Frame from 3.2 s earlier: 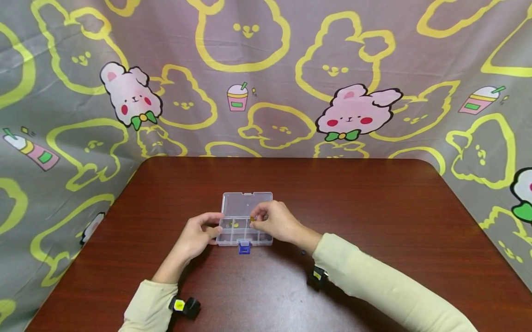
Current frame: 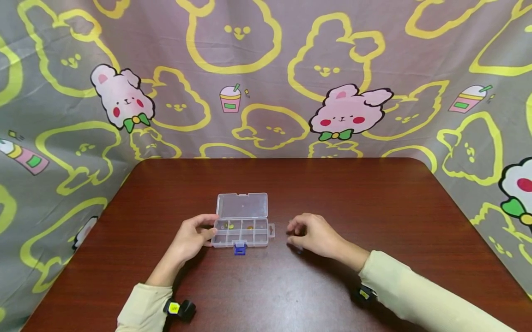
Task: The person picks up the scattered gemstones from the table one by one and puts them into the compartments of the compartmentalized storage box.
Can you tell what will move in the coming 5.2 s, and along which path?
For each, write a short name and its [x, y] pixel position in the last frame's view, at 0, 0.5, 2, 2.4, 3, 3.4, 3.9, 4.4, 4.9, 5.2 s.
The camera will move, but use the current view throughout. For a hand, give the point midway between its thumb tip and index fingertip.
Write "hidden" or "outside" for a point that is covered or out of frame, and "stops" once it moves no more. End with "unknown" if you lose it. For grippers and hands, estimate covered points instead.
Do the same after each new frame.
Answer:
white gemstone: hidden hidden [294, 239] [294, 239] [294, 239] [294, 239] [293, 238] [288, 235] [281, 231] [275, 227]
right hand: [288, 237] [291, 239] [293, 242] [294, 242] [293, 242] [293, 241] [293, 240] [287, 236] [279, 231] [273, 227]

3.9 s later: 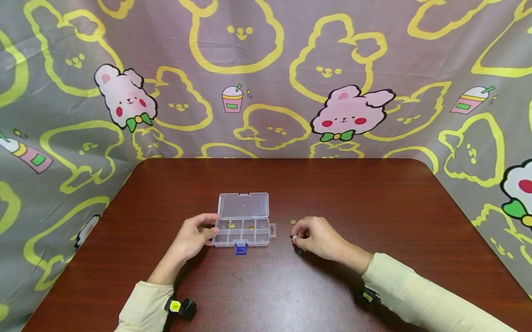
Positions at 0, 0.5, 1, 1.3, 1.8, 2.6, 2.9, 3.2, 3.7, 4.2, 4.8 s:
white gemstone: [294, 238] [289, 235] [282, 231] [276, 227] [270, 222] [261, 221] [259, 221] [258, 221] [258, 222] [260, 227] [260, 227]
right hand: [294, 240] [289, 236] [280, 231] [274, 227] [268, 224] [259, 222] [258, 223] [257, 223] [257, 223] [257, 223] [263, 223]

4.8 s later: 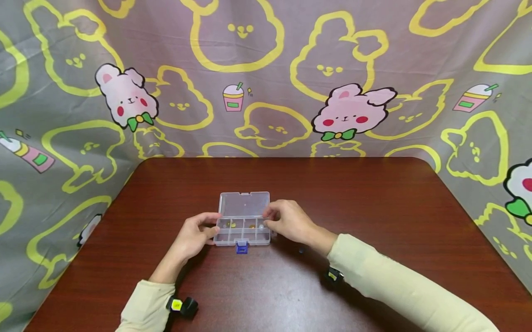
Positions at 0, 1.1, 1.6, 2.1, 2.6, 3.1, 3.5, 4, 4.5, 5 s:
right hand: [264, 222] [300, 235] [316, 242] [323, 241] stops

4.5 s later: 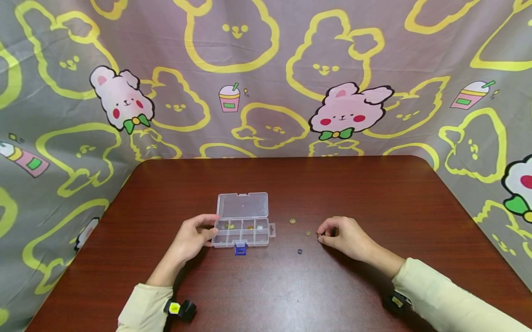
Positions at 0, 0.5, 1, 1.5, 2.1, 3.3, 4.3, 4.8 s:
reddish-brown gemstone: [319, 236] [319, 236] [320, 236] [318, 236] [311, 235] [288, 233] [263, 231] [249, 232]
right hand: [320, 239] [320, 239] [320, 239] [319, 239] [312, 239] [289, 237] [262, 233] [248, 235]

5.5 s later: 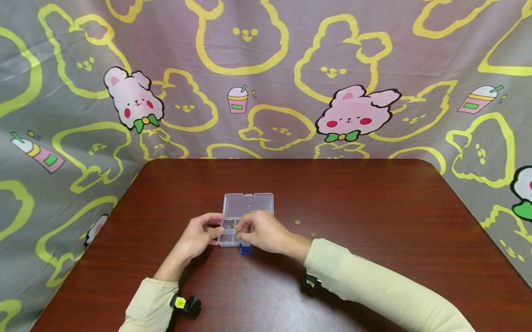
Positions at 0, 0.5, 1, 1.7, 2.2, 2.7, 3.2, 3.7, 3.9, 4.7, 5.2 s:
right hand: [237, 236] [226, 238] [220, 237] [220, 237] [224, 236] [238, 234] [262, 224] [297, 224] [308, 224] [313, 235] [312, 235]

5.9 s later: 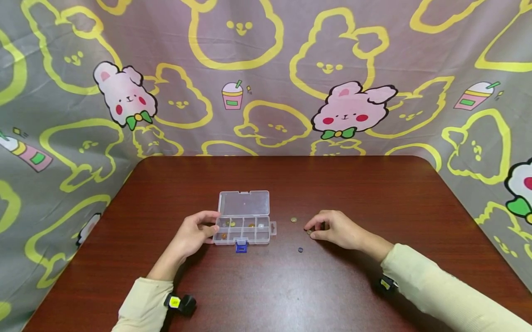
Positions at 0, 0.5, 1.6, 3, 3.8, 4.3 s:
small olive-green gemstone: [309, 231] [309, 232] [308, 232] [296, 230] [281, 226] [271, 226]
right hand: [308, 234] [308, 234] [308, 235] [295, 232] [280, 228] [270, 228]

